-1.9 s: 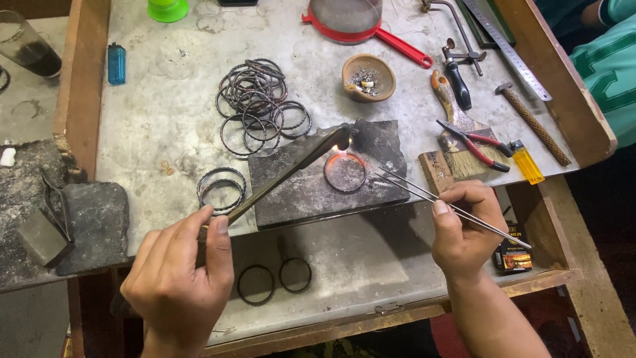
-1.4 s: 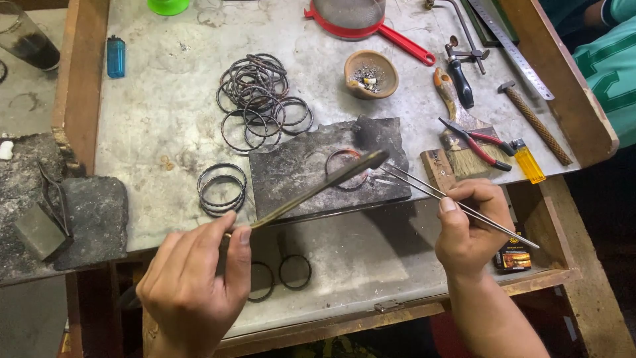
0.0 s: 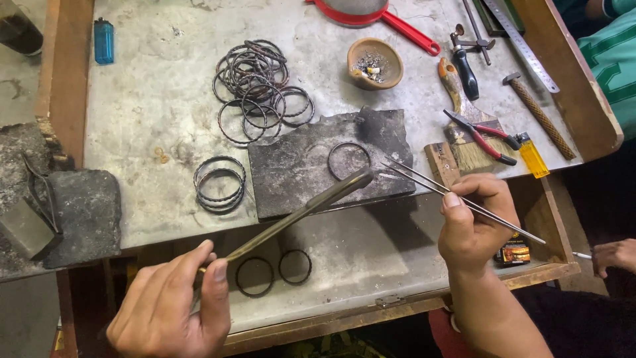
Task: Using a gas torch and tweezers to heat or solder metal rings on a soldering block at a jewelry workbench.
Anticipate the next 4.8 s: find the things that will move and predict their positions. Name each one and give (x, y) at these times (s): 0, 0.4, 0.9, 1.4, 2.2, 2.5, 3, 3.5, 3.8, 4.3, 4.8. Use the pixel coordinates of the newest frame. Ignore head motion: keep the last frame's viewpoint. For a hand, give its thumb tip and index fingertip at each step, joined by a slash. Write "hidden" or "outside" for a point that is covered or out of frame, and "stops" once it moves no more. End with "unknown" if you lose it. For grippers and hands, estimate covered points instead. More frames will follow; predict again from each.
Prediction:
gas torch: (288, 221) (262, 222) (267, 217) (259, 213) (253, 194) (255, 180) (270, 172) (262, 206) (261, 181) (305, 174) (231, 212)
left hand: (215, 255)/(209, 243) (196, 264)/(185, 249) (198, 261)/(183, 250) (187, 257)/(177, 247) (182, 237)/(173, 230) (189, 220)/(182, 214) (207, 208)/(199, 202) (196, 242)/(186, 238) (197, 223)/(190, 217) (244, 204)/(232, 196) (167, 268)/(155, 253)
right hand: (454, 196)/(458, 192) (453, 196)/(456, 192) (456, 196)/(461, 192) (457, 195)/(460, 191) (457, 193)/(460, 192) (458, 194)/(462, 191) (462, 193)/(466, 191) (461, 194)/(464, 192) (462, 193)/(465, 190) (463, 191)/(466, 190) (447, 186)/(449, 181)

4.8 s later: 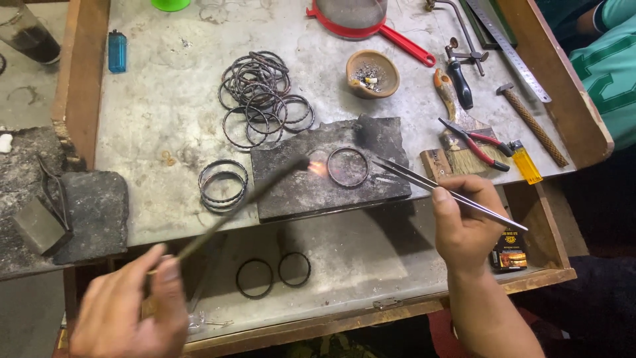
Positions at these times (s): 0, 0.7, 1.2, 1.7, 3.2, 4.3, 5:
gas torch: (235, 212) (45, 264) (47, 258) (58, 244) (286, 197) (289, 199) (306, 166)
long steel tweezers: (451, 194) (419, 188) (350, 87) (365, 263) (445, 200) (440, 214) (438, 209)
dark metal bangle ring: (348, 167) (346, 168) (275, 77) (304, 111) stops
left hand: (173, 264)/(162, 250) (50, 346)/(66, 312) (40, 345)/(56, 315) (50, 341)/(62, 311) (223, 242)/(208, 231) (226, 241)/(214, 224) (253, 200)/(238, 190)
right hand: (441, 190)/(443, 186) (407, 182)/(407, 178) (333, 89)/(342, 85) (353, 266)/(353, 254) (429, 196)/(431, 188) (428, 211)/(433, 207) (429, 206)/(434, 202)

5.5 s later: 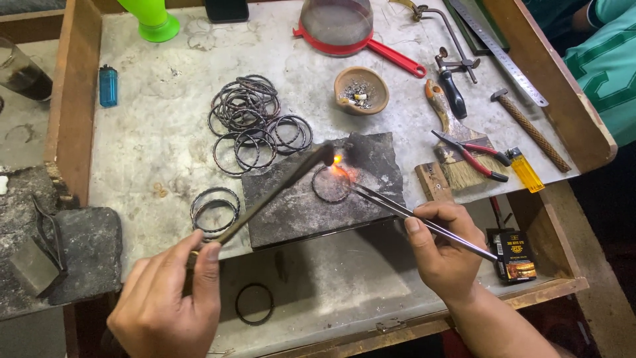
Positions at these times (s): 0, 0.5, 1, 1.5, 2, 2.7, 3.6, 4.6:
gas torch: (268, 197) (284, 201) (255, 202) (272, 195) (247, 210) (246, 212) (250, 209) (255, 244)
left hand: (218, 243)/(200, 234) (228, 242)/(214, 231) (201, 246)/(189, 240) (217, 239)/(203, 230) (186, 259)/(175, 253) (187, 261)/(174, 254) (190, 263)/(172, 255) (192, 295)/(181, 278)
right hand: (413, 220)/(420, 214) (421, 215)/(426, 210) (413, 214)/(418, 208) (418, 213)/(423, 206) stops

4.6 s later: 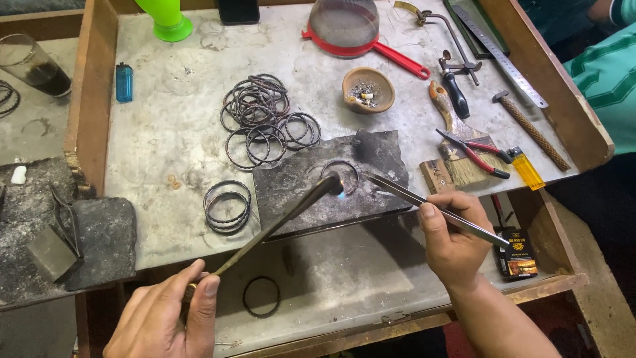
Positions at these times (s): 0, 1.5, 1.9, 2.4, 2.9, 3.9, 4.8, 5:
gas torch: (270, 231) (268, 231) (260, 228) (300, 210) (278, 225) (291, 193) (307, 194) (293, 183)
long steel tweezers: (438, 210) (441, 210) (442, 210) (449, 210) (454, 210) stops
left hand: (212, 276)/(200, 261) (212, 275)/(201, 262) (206, 280)/(192, 263) (246, 253)/(231, 243) (224, 268)/(210, 256) (243, 242)/(225, 226) (256, 231)/(241, 222) (246, 224)/(231, 216)
right hand: (428, 205)/(432, 201) (433, 206)/(437, 203) (436, 207)/(440, 204) (444, 205)/(447, 201) (448, 205)/(451, 202) stops

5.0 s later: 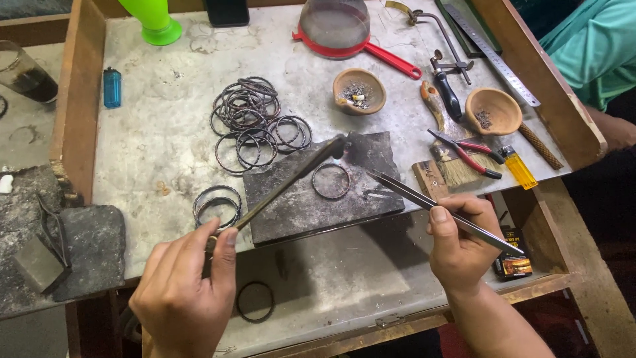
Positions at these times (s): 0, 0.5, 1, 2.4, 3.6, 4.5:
gas torch: (280, 188) (245, 201) (297, 200) (155, 228) (7, 301) (222, 252)
long steel tweezers: (445, 212) (448, 213) (446, 212) (417, 207) (260, 203) (429, 201)
dark metal bangle ring: (217, 207) (217, 207) (217, 207) (217, 207) (210, 208) (328, 199)
left hand: (232, 231)/(217, 223) (193, 252)/(181, 248) (247, 242)/(229, 231) (114, 302)/(118, 284) outside (163, 312)/(150, 298)
right hand: (440, 208)/(442, 207) (439, 208)/(443, 206) (442, 209)/(445, 206) (405, 206)/(409, 198) (245, 210)/(250, 200) (415, 200)/(416, 195)

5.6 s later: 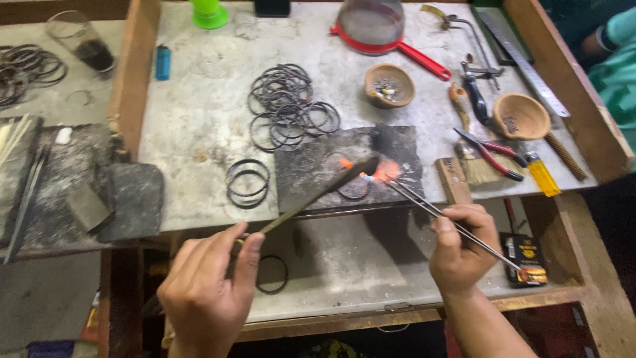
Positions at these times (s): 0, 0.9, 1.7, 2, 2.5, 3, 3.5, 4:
gas torch: (310, 202) (267, 207) (266, 212) (271, 217) (262, 191) (277, 220) (263, 213) (269, 198)
left hand: (260, 238)/(244, 225) (211, 250)/(197, 241) (208, 255)/(196, 247) (213, 259)/(203, 249) (209, 235)/(198, 226) (220, 260)/(211, 252) (209, 252)/(197, 244) (217, 240)/(204, 229)

